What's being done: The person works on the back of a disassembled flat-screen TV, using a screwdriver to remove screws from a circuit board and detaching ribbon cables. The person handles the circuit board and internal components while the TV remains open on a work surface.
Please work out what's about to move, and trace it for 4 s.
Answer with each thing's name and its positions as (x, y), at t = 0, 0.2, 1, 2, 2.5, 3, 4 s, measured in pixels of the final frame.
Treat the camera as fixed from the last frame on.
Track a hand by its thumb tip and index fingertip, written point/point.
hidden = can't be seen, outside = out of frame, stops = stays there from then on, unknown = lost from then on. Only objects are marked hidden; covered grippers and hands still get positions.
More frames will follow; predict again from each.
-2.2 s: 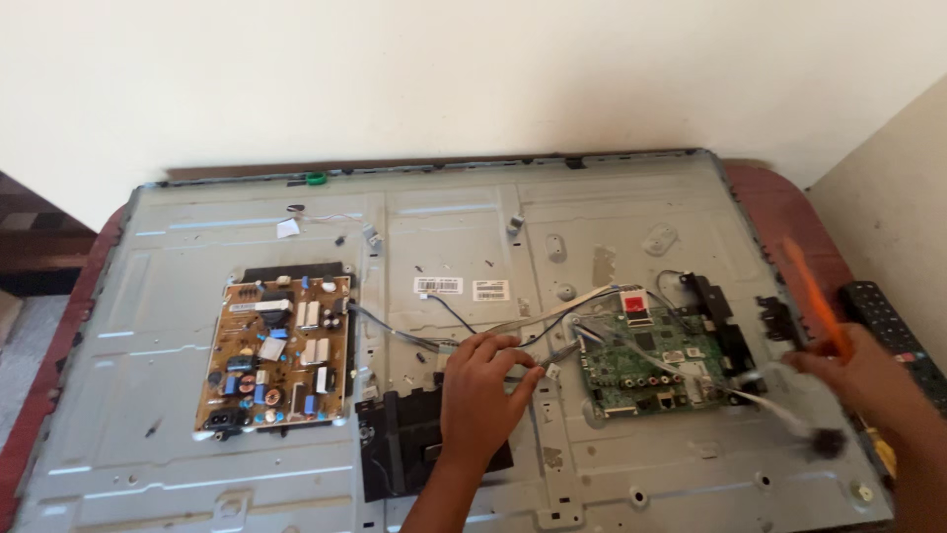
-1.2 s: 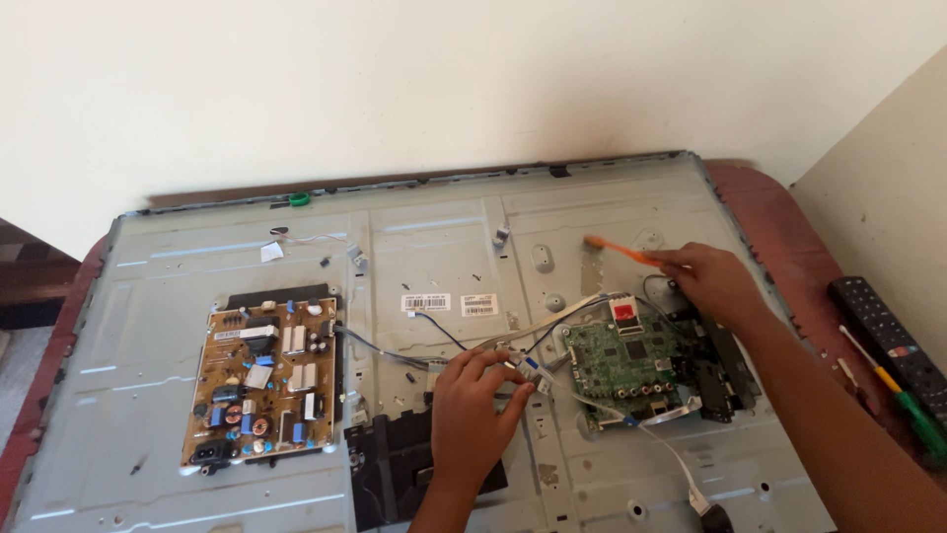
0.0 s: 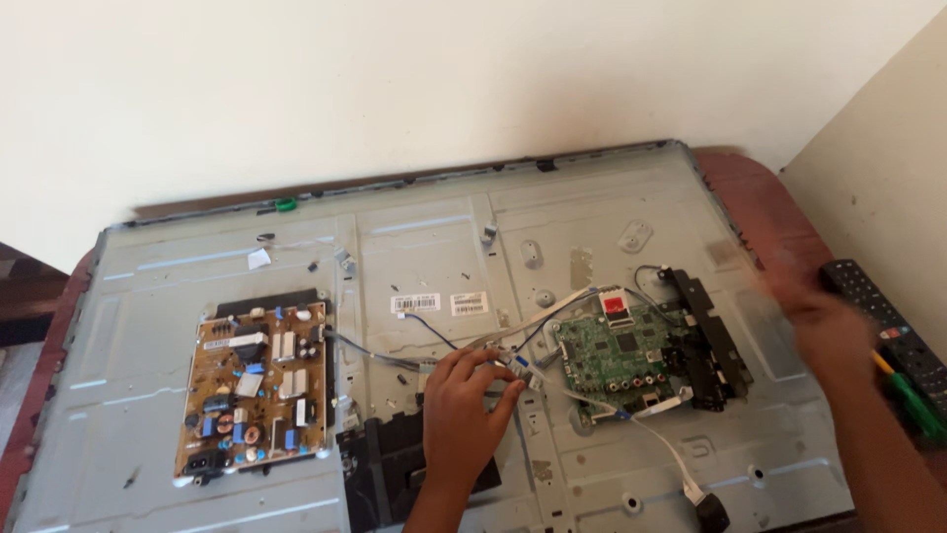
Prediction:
orange toothbrush: (784, 278) (743, 299) (593, 206) (627, 173) (692, 164) (689, 180) (654, 255)
right hand: (782, 306)/(791, 299) (798, 318)/(796, 308) (633, 226)/(612, 212) (612, 185)/(596, 172) (688, 186)/(675, 157) (673, 210)/(647, 186) (707, 262)/(670, 256)

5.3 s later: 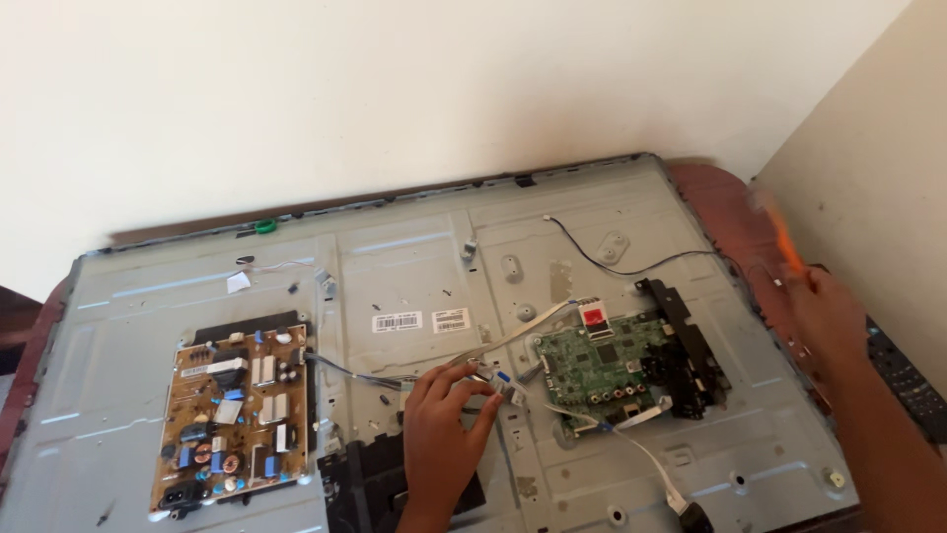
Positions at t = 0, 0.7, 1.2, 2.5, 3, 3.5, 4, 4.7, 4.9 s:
orange toothbrush: (787, 246) (762, 219) (715, 267) (666, 332) (681, 280) (714, 270) (717, 307) (740, 343) (771, 343)
right hand: (782, 262)/(789, 280) (761, 249)/(776, 242) (750, 299)/(736, 275) (693, 348)/(676, 325) (723, 299)/(689, 283) (751, 284)/(729, 280) (751, 335)/(725, 311) (781, 376)/(751, 347) (801, 380)/(792, 354)

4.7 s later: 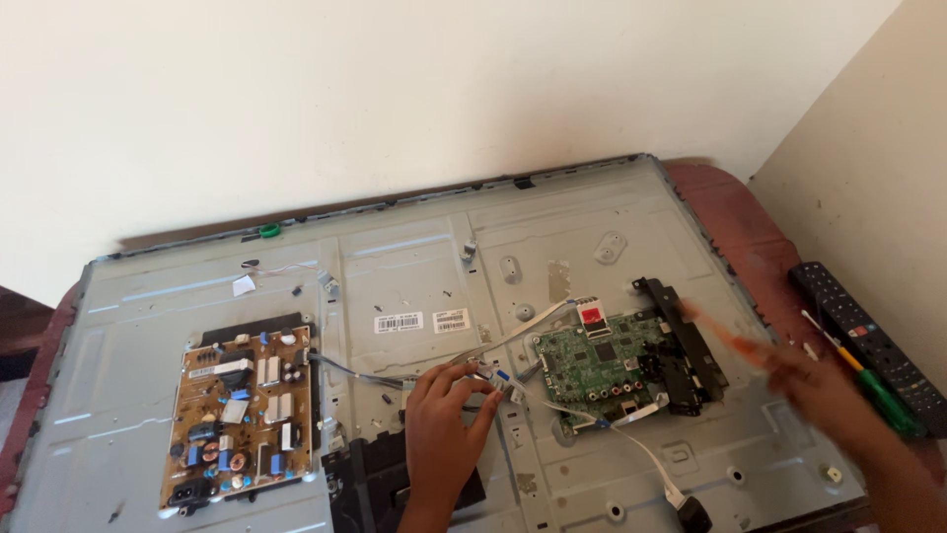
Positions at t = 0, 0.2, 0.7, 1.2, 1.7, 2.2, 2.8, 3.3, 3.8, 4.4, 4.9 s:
orange toothbrush: (735, 342) (766, 341) (805, 365) (806, 370) (839, 407) (817, 424) (781, 400) (669, 422) (639, 497) (677, 493) (712, 489)
white ribbon cable with black modules: (616, 429) (616, 429) (616, 429) (616, 429) (616, 429) (610, 434) (580, 388) (410, 255) (411, 277) (465, 305) (398, 277)
left hand: (497, 396)/(485, 390) (495, 397)/(483, 391) (496, 393)/(484, 390) (492, 395)/(480, 392) (499, 402)/(485, 386) (554, 432)/(567, 410) (518, 359)/(522, 356) (329, 313)/(346, 303) (325, 331)/(343, 323) (387, 345)/(402, 338) (329, 329)/(338, 324)
right hand: (777, 374)/(747, 345) (797, 377)/(787, 353) (839, 416)/(836, 379) (850, 421)/(844, 396) (863, 444)/(844, 410) (833, 429)/(819, 398) (824, 456)/(817, 421) (703, 453)/(684, 426) (690, 489)/(678, 456) (740, 489)/(732, 452) (724, 487)/(715, 451)

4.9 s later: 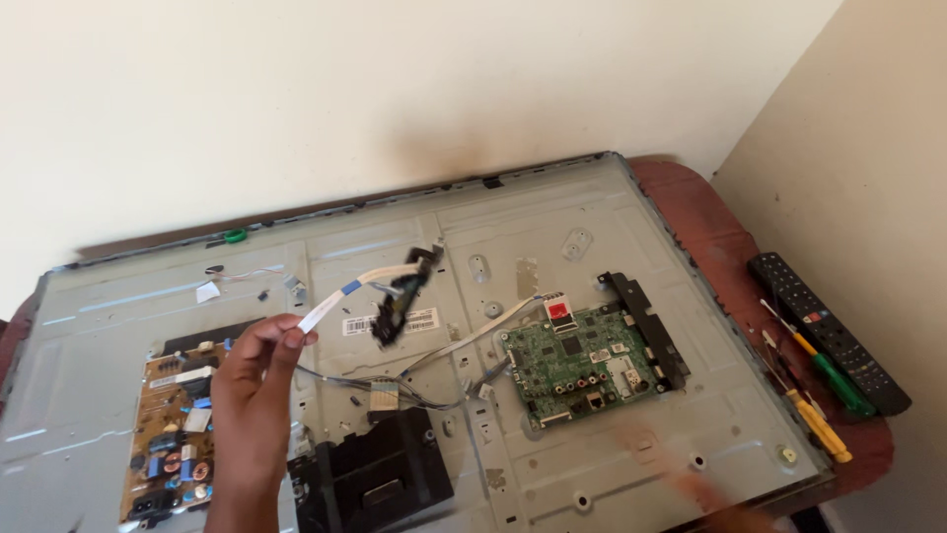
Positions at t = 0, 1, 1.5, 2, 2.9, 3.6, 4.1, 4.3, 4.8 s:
orange toothbrush: (681, 474) (692, 466) (657, 466) (793, 457) (771, 416) (640, 362) (662, 398) (624, 373) (593, 363)
black plastic cover plate: (373, 472) (373, 472) (372, 475) (272, 377) (263, 381) stops
white ribbon cable with black modules: (365, 277) (386, 343) stops
left hand: (294, 331)/(304, 325) (353, 462)/(335, 419) (374, 527)/(387, 413) (302, 417)/(271, 336) (576, 411)/(516, 347) (579, 421)/(514, 346) (584, 421)/(517, 347) (582, 418)/(517, 344) (517, 365)/(488, 330)
right hand: (691, 471)/(683, 437) (698, 470)/(690, 436) (684, 472)/(675, 437) (734, 493)/(724, 457) (787, 464)/(786, 425) (656, 388)/(643, 361) (690, 443)/(674, 404) (659, 417)/(645, 382) (620, 402)/(615, 385)

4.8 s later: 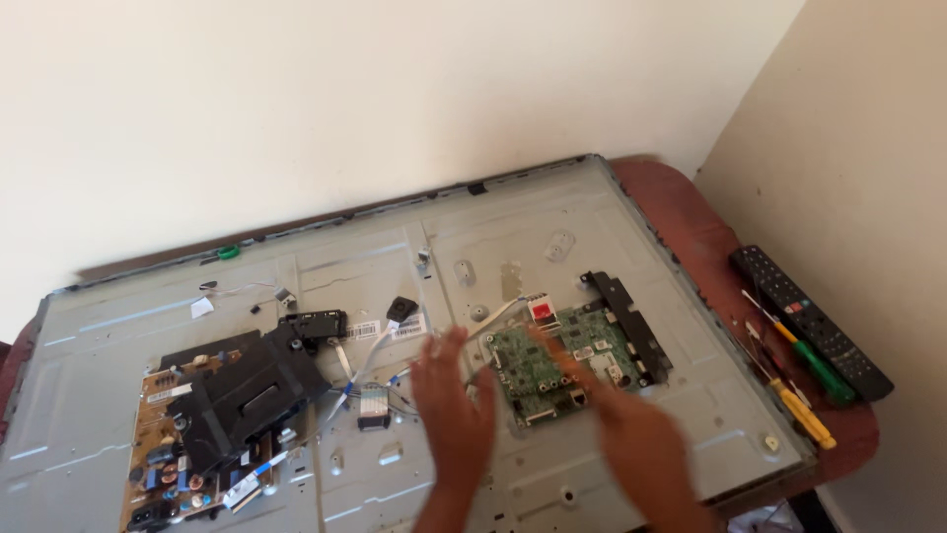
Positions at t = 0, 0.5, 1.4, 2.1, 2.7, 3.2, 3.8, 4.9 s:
orange toothbrush: (570, 364) (510, 410) (536, 489) (654, 447) (595, 494) (603, 490) outside (307, 532)
left hand: (493, 369)/(463, 336) (457, 402)/(449, 378) (488, 413)/(465, 362) (489, 398)/(457, 352) (482, 402)/(457, 362) (480, 402)/(457, 364) (480, 402)/(457, 364) (379, 400)/(357, 368)
right hand: (597, 401)/(593, 385) (539, 458)/(523, 412) outside/(576, 517) (688, 494)/(669, 458) (662, 527)/(646, 487) (662, 515)/(643, 476) (691, 495)/(674, 463) (407, 500)/(394, 486)

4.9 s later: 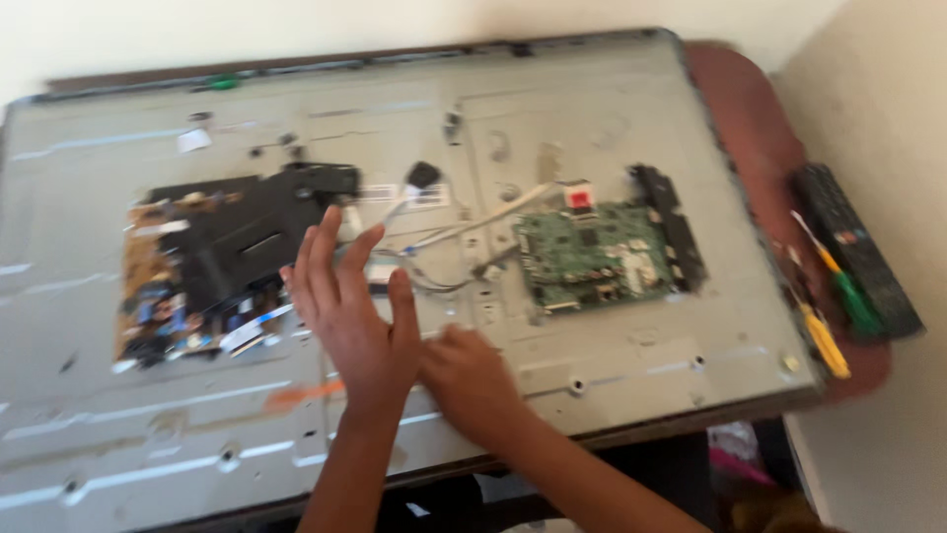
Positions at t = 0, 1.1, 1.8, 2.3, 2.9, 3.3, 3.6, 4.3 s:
orange toothbrush: (314, 392) (381, 384) stops
green-handled screwdriver: (840, 281) (840, 281) (672, 264) (571, 266) stops
left hand: (400, 273)/(378, 236) (551, 316)/(533, 263) (548, 332)/(536, 286) (548, 331)/(535, 284) (547, 331)/(536, 283) (547, 330)/(535, 283) (548, 331)/(537, 283) (556, 318)/(537, 268)
right hand: (416, 376)/(404, 361) (840, 321)/(874, 307) (730, 248)/(728, 234) (563, 262)/(586, 230) (563, 260)/(587, 231) (563, 267)/(590, 235) (565, 265)/(588, 237) (552, 265)/(598, 257)

